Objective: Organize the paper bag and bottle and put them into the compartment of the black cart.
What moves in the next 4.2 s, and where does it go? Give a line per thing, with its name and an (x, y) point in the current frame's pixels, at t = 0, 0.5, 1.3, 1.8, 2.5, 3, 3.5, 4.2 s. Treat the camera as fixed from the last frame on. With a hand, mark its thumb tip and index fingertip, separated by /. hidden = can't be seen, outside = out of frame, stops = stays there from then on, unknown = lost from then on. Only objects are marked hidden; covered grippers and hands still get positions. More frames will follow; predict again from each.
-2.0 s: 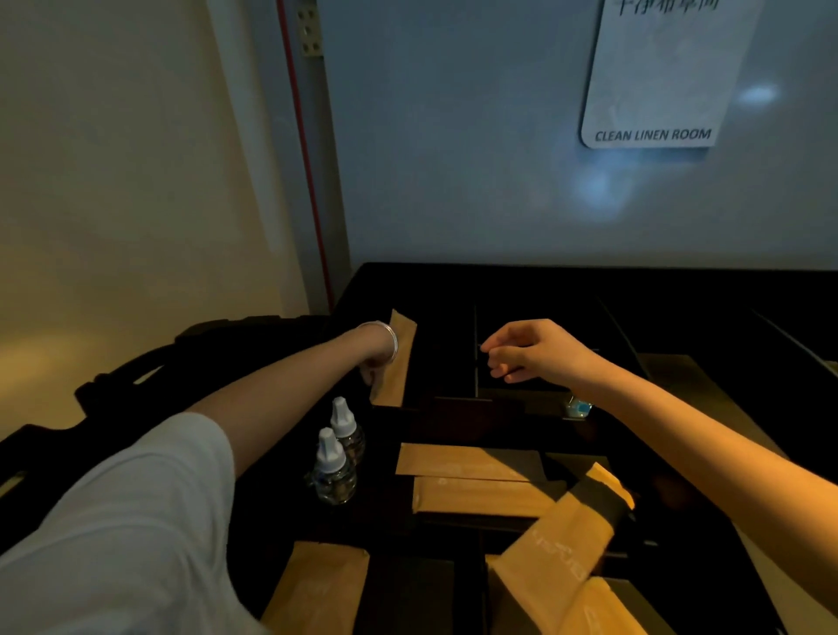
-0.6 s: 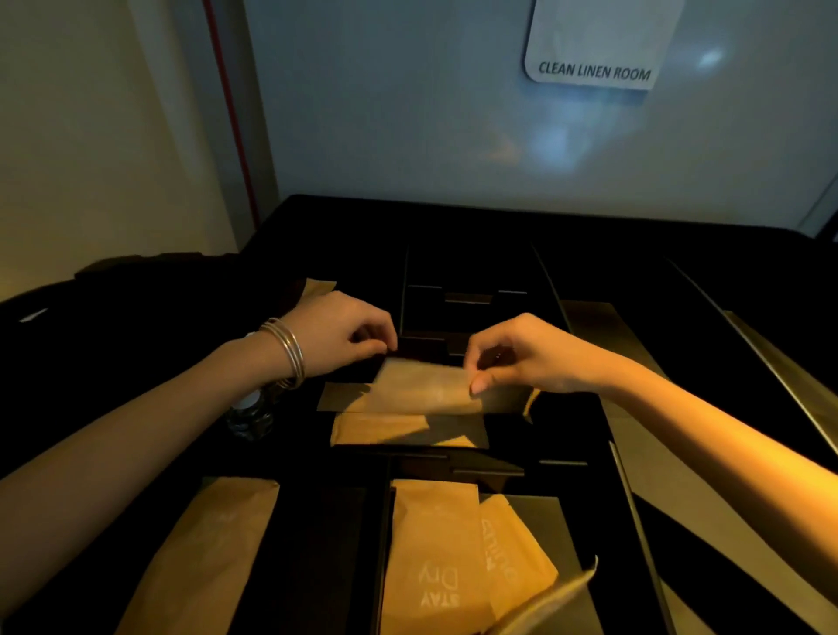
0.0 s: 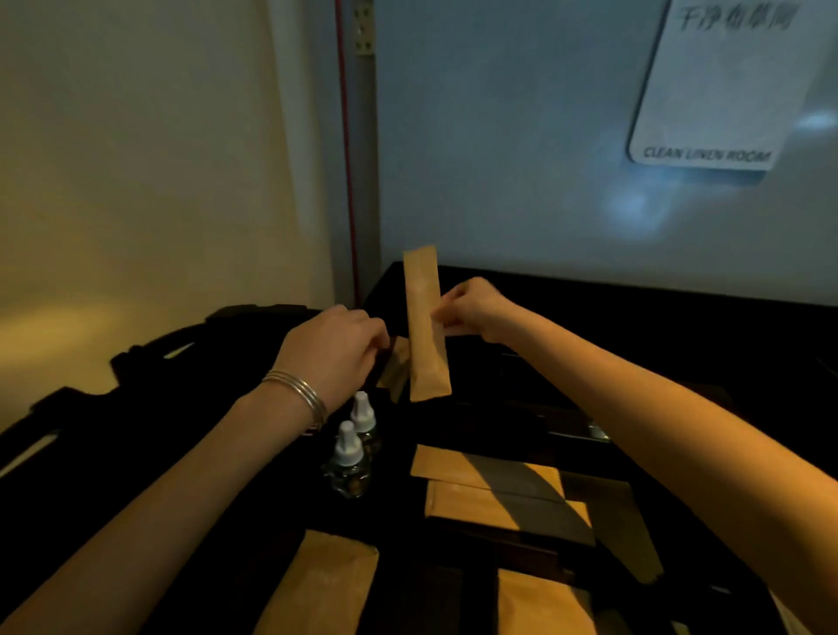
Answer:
long narrow brown paper packet: (426, 323) (408, 360) (399, 360) stops
long narrow brown paper packet: (487, 473) (487, 473) (487, 473) (503, 476) (510, 451) (521, 464) (558, 291) (515, 315)
left hand: (374, 342)/(386, 339) (338, 437)/(356, 416) (348, 414)/(366, 403) (468, 482)/(484, 450) (492, 423)/(485, 409) (496, 386)/(498, 377) (463, 420)/(478, 386) (463, 415)/(482, 381)
right hand: (433, 320)/(437, 312) (420, 363)/(411, 361) (397, 358)/(406, 361) (555, 491)/(542, 467) (536, 454)/(538, 444) (512, 448)/(515, 446) (563, 298)/(569, 294) (529, 325)/(539, 319)

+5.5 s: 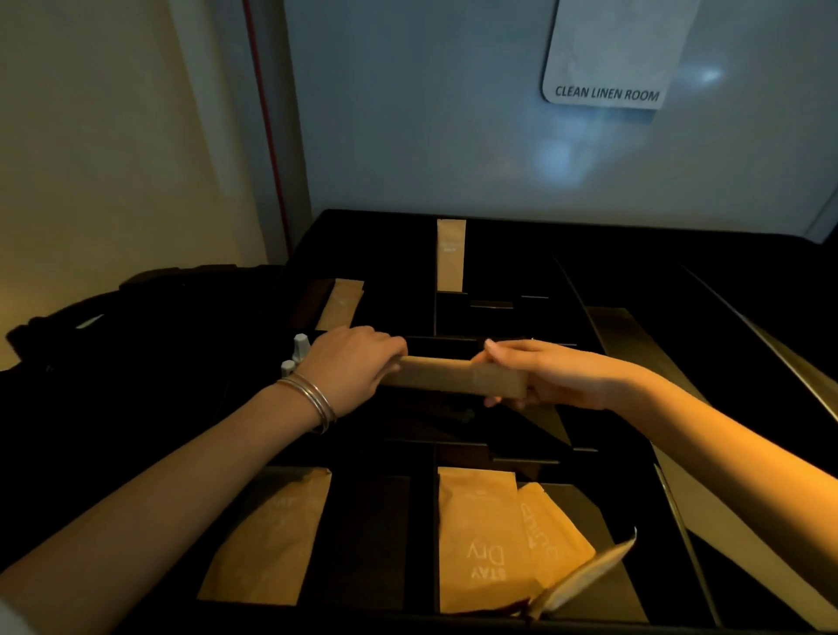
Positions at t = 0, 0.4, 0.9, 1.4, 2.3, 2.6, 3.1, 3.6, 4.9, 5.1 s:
long narrow brown paper packet: (453, 376) (453, 366) (457, 344) (498, 213) (450, 255) stops
brown Stay Dry paper bag: (483, 539) (483, 539) (483, 539) (483, 539) (483, 539) (483, 539) (481, 537) (479, 441) (431, 360) (339, 473)
left hand: (407, 351)/(413, 344) (417, 397)/(413, 341) (428, 392)/(411, 339) (417, 383)/(412, 355) (428, 378)/(433, 370) (436, 393)/(447, 381) (440, 402)/(450, 391) (458, 359)/(449, 389) (360, 378)/(365, 359) (320, 381)/(327, 370)
right hand: (476, 353)/(464, 373) (498, 359)/(487, 358) (495, 343)/(483, 319) (508, 210)/(509, 210) (453, 266)/(467, 272) (505, 483)/(497, 475) (502, 543)/(490, 484) (483, 403)/(485, 374) (469, 352)/(461, 343) (376, 440)/(375, 432)

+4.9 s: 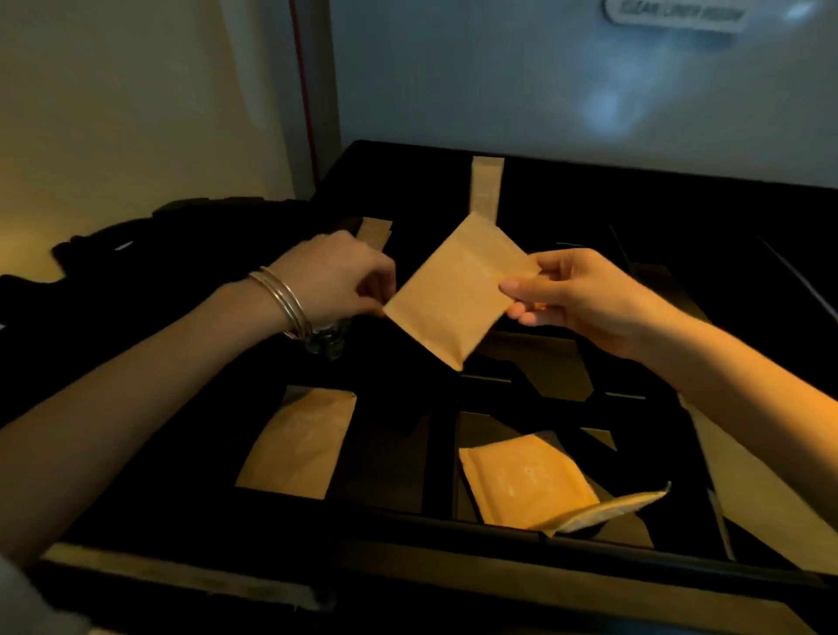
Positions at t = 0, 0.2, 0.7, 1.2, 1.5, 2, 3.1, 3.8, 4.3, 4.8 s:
brown Stay Dry paper bag: (461, 289) (364, 390) (291, 436) (287, 439) (306, 452) stops
small square brown paper packet: (526, 482) (526, 482) (526, 482) (526, 482) (526, 482) (517, 480) (498, 294) (516, 287) (557, 367) (566, 377)
left hand: (386, 308)/(392, 291) (347, 308)/(354, 298) (338, 305)/(348, 302) (336, 308)/(349, 303) (333, 314)/(341, 300) (480, 364)/(485, 361) (459, 317)/(450, 324) (422, 327)/(430, 325) (502, 358)/(521, 348) (503, 373)/(527, 373)
right hand: (501, 285)/(493, 277) (401, 364)/(400, 357) (325, 402)/(337, 393) (312, 410)/(345, 404) (350, 361)/(345, 309) (562, 497)/(504, 425) (508, 289)/(510, 275) (541, 280)/(541, 259) (591, 313)/(571, 294) (559, 379)/(521, 372)

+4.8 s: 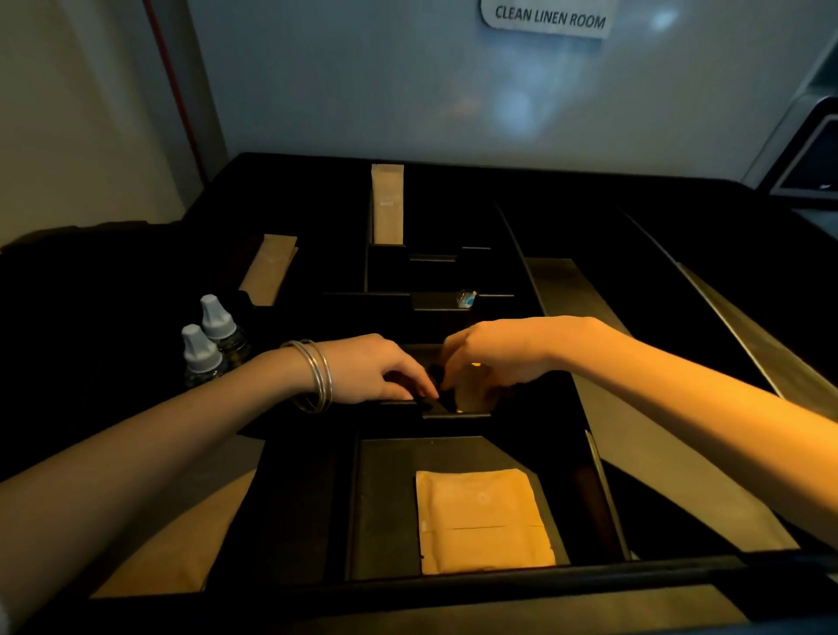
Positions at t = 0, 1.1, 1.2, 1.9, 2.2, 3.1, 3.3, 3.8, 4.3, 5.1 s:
small square brown paper packet: (482, 521) (453, 399) (447, 318) (433, 310) (411, 319) (476, 377) (489, 376) (487, 376) (478, 379) (478, 379)
left hand: (415, 391)/(441, 387) (399, 346)/(411, 346) (397, 306)/(405, 320) (390, 310)/(404, 289) (375, 285)/(387, 271) (435, 382)/(453, 373) (451, 390)/(470, 377) (447, 385)/(479, 386) (221, 325)/(236, 313) (204, 328)/(224, 309)
right hand: (475, 387)/(438, 385) (447, 370)/(436, 341) (452, 294)/(453, 269) (466, 295)/(466, 303) (474, 292)/(445, 299) (493, 306)/(474, 301) (495, 317)/(478, 327) (501, 337)/(491, 355) (323, 353)/(300, 329) (249, 382)/(257, 378)

